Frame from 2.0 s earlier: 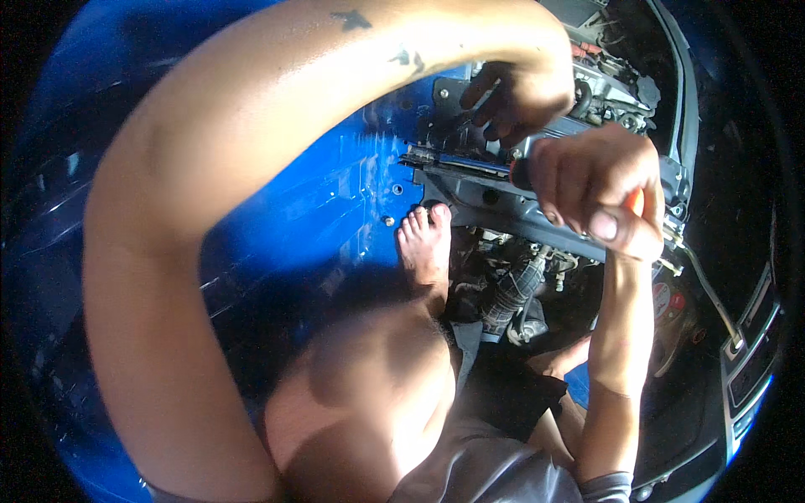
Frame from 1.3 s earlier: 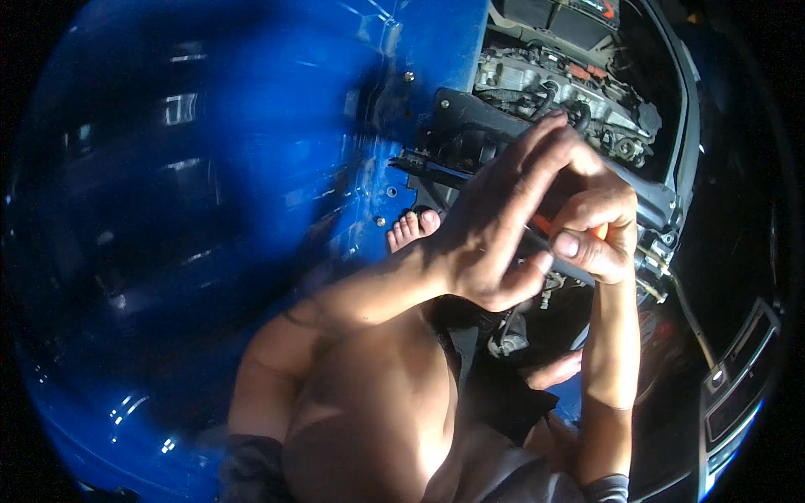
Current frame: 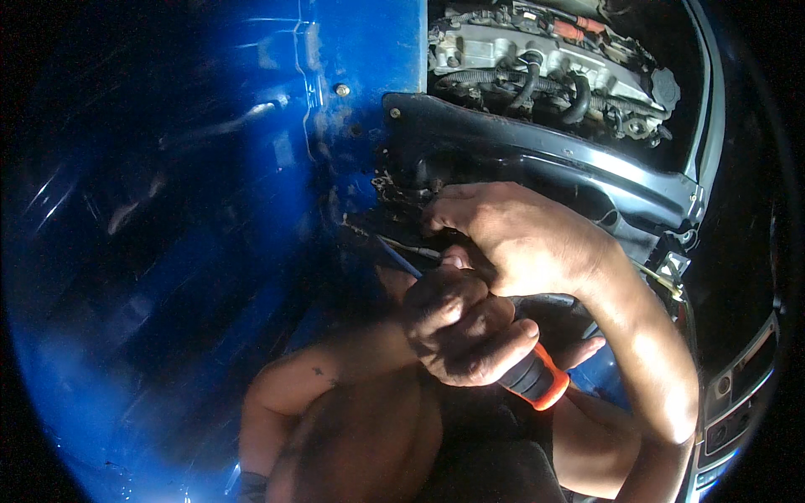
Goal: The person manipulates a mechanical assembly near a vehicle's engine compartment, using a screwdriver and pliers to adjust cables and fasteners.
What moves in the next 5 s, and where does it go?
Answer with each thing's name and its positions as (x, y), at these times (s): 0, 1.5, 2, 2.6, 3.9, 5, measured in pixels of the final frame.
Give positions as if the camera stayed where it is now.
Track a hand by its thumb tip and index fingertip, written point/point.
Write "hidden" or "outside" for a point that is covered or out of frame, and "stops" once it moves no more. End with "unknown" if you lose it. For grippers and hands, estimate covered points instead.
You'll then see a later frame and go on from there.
orange and black screwdriver: (491, 346) (482, 286) (439, 291) (468, 334) (477, 265) (449, 248)
left hand: (515, 322)/(535, 321) (502, 324)/(473, 228) (452, 362)/(433, 229) (471, 387)/(470, 270) (498, 310)/(486, 195) (467, 279)/(466, 184)
right hand: (472, 262)/(452, 233) (565, 221)/(542, 192) (441, 232)/(437, 207) (442, 217)/(433, 209) (556, 407)/(570, 403) (617, 267)/(617, 263)

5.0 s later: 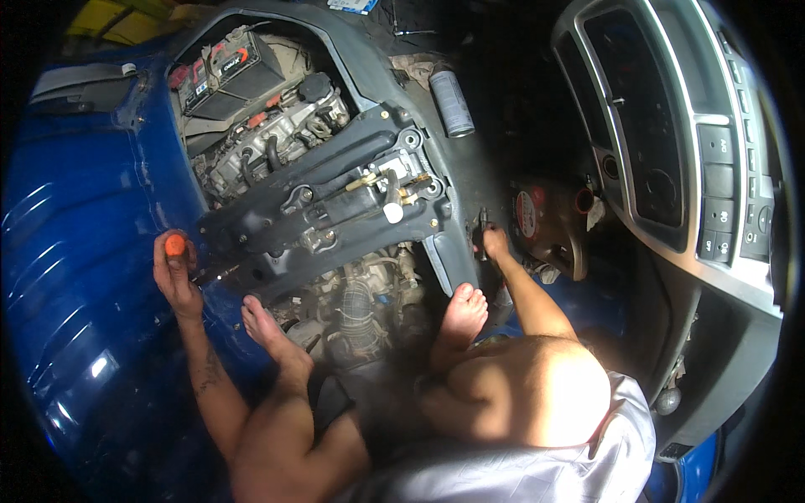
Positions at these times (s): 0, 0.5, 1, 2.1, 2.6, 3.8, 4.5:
orange and black screwdriver: (176, 251) (178, 248) (211, 226) (196, 232) (193, 233) (194, 242) (189, 243)
long flat metal file: hidden hidden hidden hidden (448, 37) (255, 232) (245, 241)
left hand: (172, 253)/(183, 229) (171, 252)/(184, 228) (194, 250)/(196, 229) (195, 245)/(199, 216) (197, 244)/(199, 211) (203, 255)/(203, 229) (196, 254)/(198, 229)
right hand: (485, 227)/(488, 225) (482, 229)/(485, 231) (459, 76)/(464, 71) (464, 51)/(472, 51) (471, 39)/(485, 45) (268, 224)/(263, 213) (262, 228)/(257, 219)

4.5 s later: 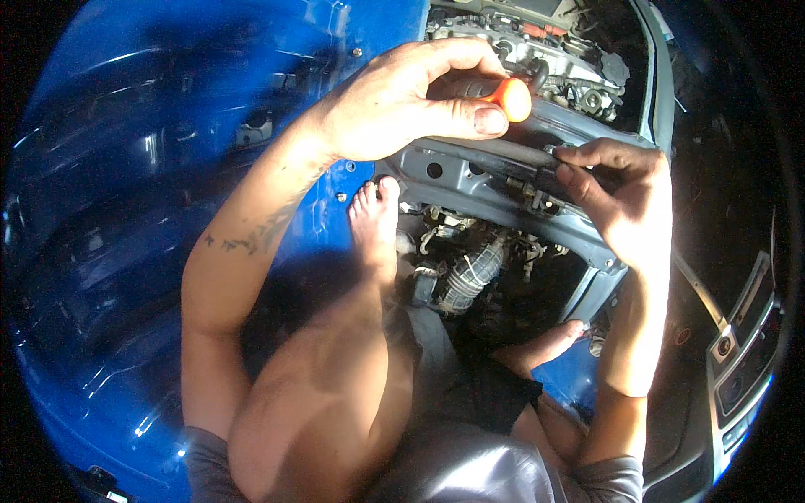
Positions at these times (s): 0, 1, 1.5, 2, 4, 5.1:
orange and black screwdriver: (491, 97) (473, 87) (460, 87) (449, 87) (467, 85) (485, 102)
long flat metal file: (528, 156) (555, 156) (547, 157) (523, 152) (486, 142) (537, 158)
left hand: (507, 126)/(516, 96) (485, 122)/(486, 81) (462, 120)/(469, 72) (446, 111)/(461, 76) (493, 139)/(483, 107) (500, 145)/(490, 111)
right hand: (575, 172)/(571, 155) (597, 180)/(591, 164) (597, 178)/(593, 164) (576, 181)/(570, 171) (526, 156)/(519, 142) (589, 171)/(584, 158)

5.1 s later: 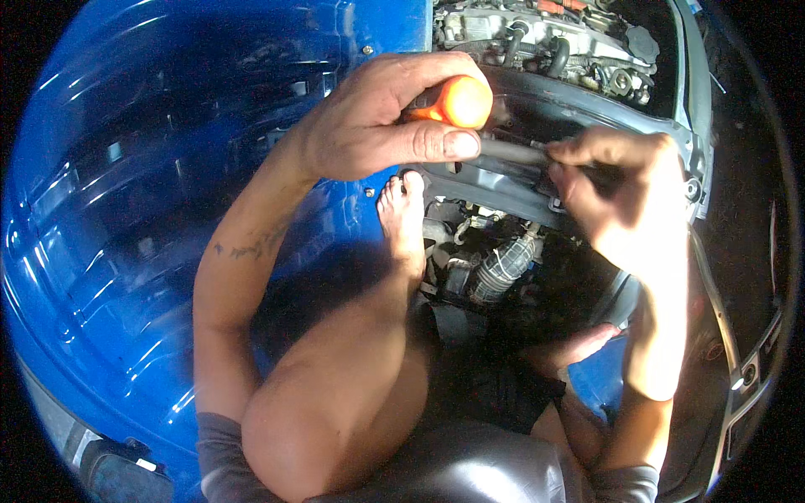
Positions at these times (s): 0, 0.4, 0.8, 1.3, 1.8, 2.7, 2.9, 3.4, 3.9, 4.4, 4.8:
orange and black screwdriver: (453, 104) (443, 110) (425, 109) (456, 124) (450, 108) (458, 102) (456, 122) (313, 56) (340, 177) (345, 181) (351, 171)
long flat metal file: (528, 155) (545, 160) (555, 157) (547, 156) (430, 192) (521, 159) (512, 158) (487, 142) (442, 136) (445, 137) (458, 136)
left hand: (468, 151)/(465, 111) (462, 157)/(457, 116) (452, 168)/(442, 122) (469, 180)/(477, 125) (483, 161)/(488, 112) (485, 157)/(497, 112) (492, 177)/(516, 122) (351, 56)/(329, 61) (345, 124)/(348, 120) (343, 133)/(357, 123) (346, 133)/(359, 121)
right hand: (590, 167)/(584, 151) (591, 180)/(585, 166) (608, 187)/(603, 173) (595, 174)/(588, 159) (477, 193)/(475, 185) (559, 174)/(555, 164) (541, 175)/(538, 167) (561, 170)/(555, 149) (512, 147)/(501, 126) (505, 149)/(498, 129) (535, 149)/(523, 128)

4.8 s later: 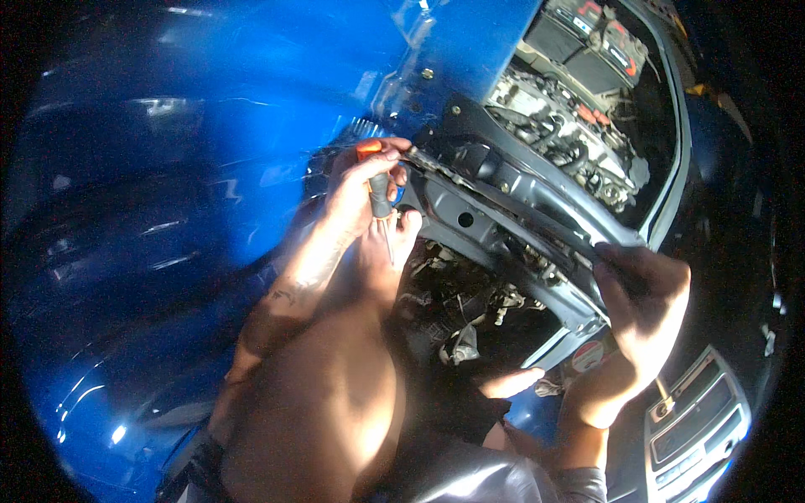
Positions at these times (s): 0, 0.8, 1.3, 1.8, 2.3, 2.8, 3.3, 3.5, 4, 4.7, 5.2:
orange and black screwdriver: (379, 195) (387, 210) (389, 203) (394, 194) (377, 193) (373, 191) (377, 199) (383, 199) (387, 200) (387, 190) (348, 157)
long flat metal file: (547, 228) (561, 233) (529, 231) (531, 235) (533, 227) (598, 216) (549, 239) (515, 217) (543, 235) (533, 229) (549, 370)
left hand: (393, 154)/(406, 146) (404, 165)/(415, 163) (413, 155)/(416, 159) (408, 149)/(407, 151) (404, 147)/(405, 139) (381, 150)/(394, 140) (381, 152)/(394, 139) (387, 155)/(400, 142) (391, 154)/(402, 147) (388, 149)/(399, 137) (363, 112)/(380, 110)
right hand: (604, 265)/(604, 250) (607, 273)/(616, 243) (587, 280)/(583, 260) (578, 274)/(576, 258) (578, 263)/(575, 245) (643, 260)/(642, 246) (592, 272)/(595, 257) (560, 260)/(561, 241) (594, 268)/(592, 251) (577, 261)/(575, 250) (561, 313)/(574, 289)

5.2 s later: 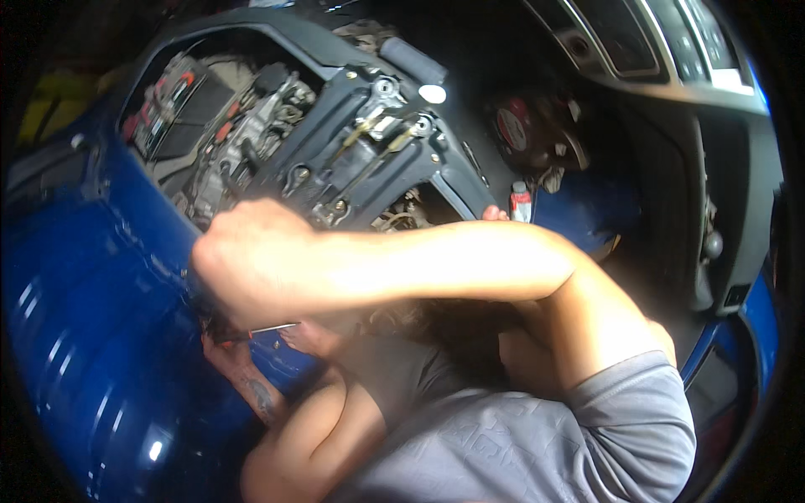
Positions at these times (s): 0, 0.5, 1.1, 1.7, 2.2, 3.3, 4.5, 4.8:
orange and black screwdriver: (241, 334) (174, 369) hidden hidden hidden (529, 182) (529, 182) hidden
long flat metal file: (425, 246) (556, 219) hidden hidden hidden hidden hidden hidden
gear lever with round gray knob: (713, 246) (713, 246) (713, 246) (713, 246) (713, 246) (701, 292) (672, 210) (672, 210)
metal mounting plate with round socket: hidden (701, 213) (701, 213) (701, 213) (701, 213) (683, 188) (670, 166) (670, 166)
left hand: (205, 324)/(207, 310) (173, 342)/(177, 344) (486, 217)/(496, 196) (456, 181)/(451, 170) (680, 236)/(699, 242) (682, 181)/(707, 178) (613, 225)/(619, 220) (608, 234)/(614, 228)
right hand: (252, 305)/(247, 280) (555, 228)/(553, 223) (459, 164)/(463, 156) (615, 251)/(611, 235) (680, 239)/(711, 231) (697, 291)/(716, 290) (693, 254)/(697, 247) (689, 257)/(692, 252)

